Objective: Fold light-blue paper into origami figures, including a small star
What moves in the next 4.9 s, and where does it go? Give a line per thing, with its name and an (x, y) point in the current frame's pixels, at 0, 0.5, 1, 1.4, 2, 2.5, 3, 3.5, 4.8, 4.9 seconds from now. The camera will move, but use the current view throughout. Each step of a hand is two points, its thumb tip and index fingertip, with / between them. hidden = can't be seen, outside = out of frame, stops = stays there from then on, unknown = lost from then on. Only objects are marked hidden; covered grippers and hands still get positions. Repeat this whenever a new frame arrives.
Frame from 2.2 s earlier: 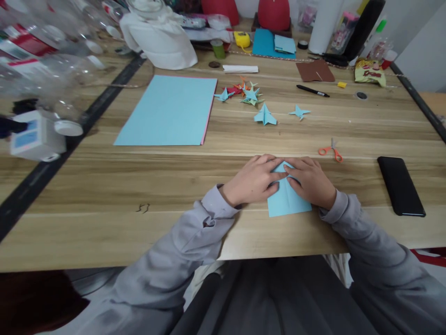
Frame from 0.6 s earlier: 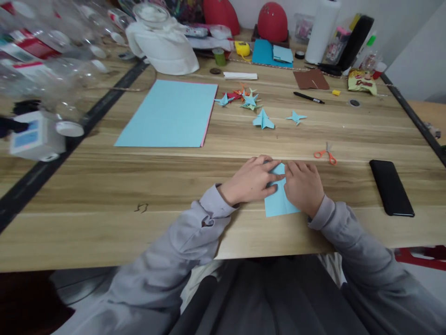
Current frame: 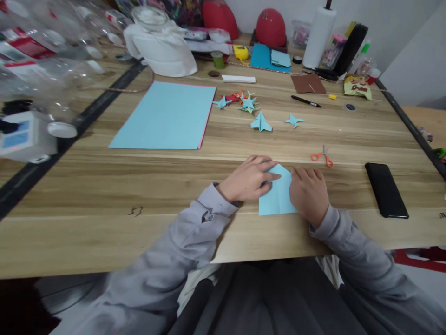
left hand: (269, 184)/(280, 179) (287, 187)/(286, 175) (289, 184)/(282, 162) (288, 185)/(281, 161) (283, 178)/(277, 175) (284, 178)/(277, 176) (286, 181)/(277, 173) (284, 182)/(278, 173) (278, 180)/(282, 175) (279, 180)/(281, 177)
right hand: (292, 181)/(290, 176) (286, 185)/(285, 182) (288, 183)/(286, 181) (288, 183)/(287, 183) (281, 171)/(282, 164) (282, 173)/(283, 166) (294, 174)/(298, 185) (280, 167)/(278, 161) (280, 174)/(278, 164) (280, 174)/(278, 162)

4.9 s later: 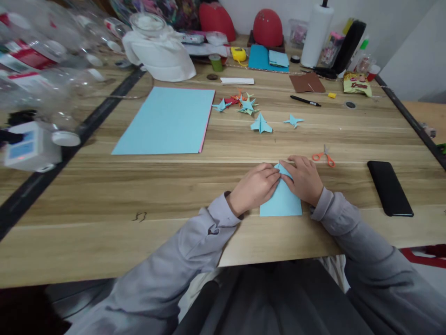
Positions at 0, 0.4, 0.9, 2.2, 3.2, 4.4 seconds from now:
left hand: (280, 181)/(283, 178) (276, 179)/(282, 177) (274, 180)/(278, 183) (273, 179)/(273, 179) (271, 179)/(279, 180) (270, 180)/(280, 179)

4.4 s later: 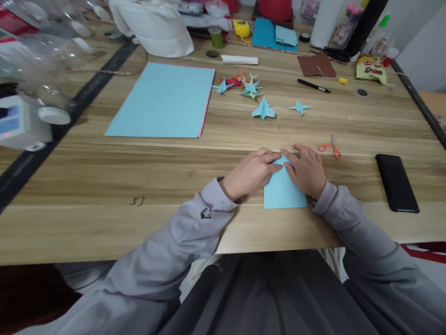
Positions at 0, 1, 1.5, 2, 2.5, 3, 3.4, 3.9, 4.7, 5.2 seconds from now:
left hand: (273, 169)/(283, 169) (273, 170)/(282, 169) (273, 170)/(283, 169) (273, 170)/(284, 169) (269, 177)/(281, 172) (264, 175)/(266, 175) (277, 170)/(281, 173) (277, 170)/(282, 174) (276, 170)/(281, 166) (276, 171)/(282, 167)

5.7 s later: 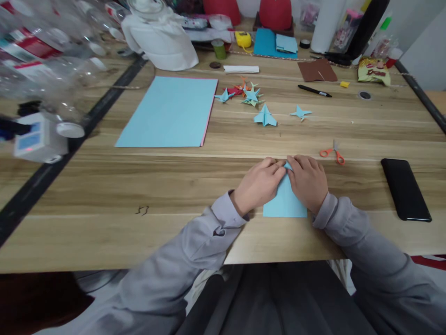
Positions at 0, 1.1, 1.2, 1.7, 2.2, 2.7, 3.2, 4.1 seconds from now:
left hand: (277, 178)/(282, 176) (279, 178)/(287, 164) stops

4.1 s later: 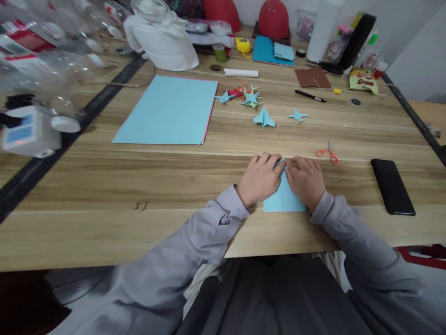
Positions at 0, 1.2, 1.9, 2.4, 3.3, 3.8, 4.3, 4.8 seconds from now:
light-blue paper with folded corners: (284, 188) (284, 189) (283, 189) (285, 189) (281, 194) (294, 205) (298, 196) (288, 205)
left hand: (280, 174)/(286, 163) (279, 175)/(284, 160) (279, 174)/(285, 161) (279, 175)/(285, 159) (284, 168)/(277, 173) (281, 180)/(276, 188) (271, 165)/(266, 174) (283, 177)/(276, 186)
right hand: (286, 170)/(285, 165) (287, 170)/(284, 165) (286, 173)/(285, 167) (299, 178)/(297, 179) (280, 173)/(292, 174) (280, 182)/(286, 183) (287, 173)/(294, 176) (284, 178)/(286, 182)

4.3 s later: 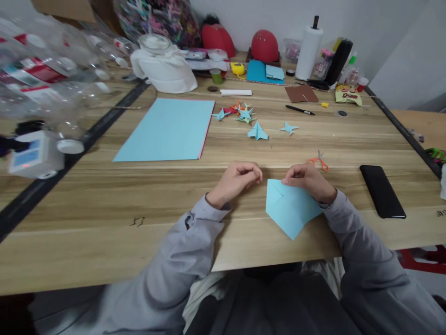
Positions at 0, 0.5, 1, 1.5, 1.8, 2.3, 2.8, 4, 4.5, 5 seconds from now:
light-blue paper with folded corners: (291, 205) (281, 214) (272, 207) (280, 207) (284, 212) (285, 198) (271, 197) (248, 144) (256, 145) (258, 146)
left hand: (263, 176)/(259, 185) (275, 186)/(269, 196) (268, 181)/(261, 188) (273, 180)/(264, 189) (279, 184)/(264, 193) (264, 172)/(263, 181) (268, 175)/(263, 179) (274, 162)/(269, 164) (276, 164)/(272, 166) (253, 148)/(271, 163)
right hand: (279, 183)/(287, 185) (276, 187)/(279, 191) (284, 177)/(288, 181) (276, 177)/(283, 182) (274, 180)/(283, 184) (285, 164)/(291, 170) (284, 167)/(289, 172) (266, 177)/(267, 185) (268, 179)/(267, 185) (268, 175)/(274, 187)

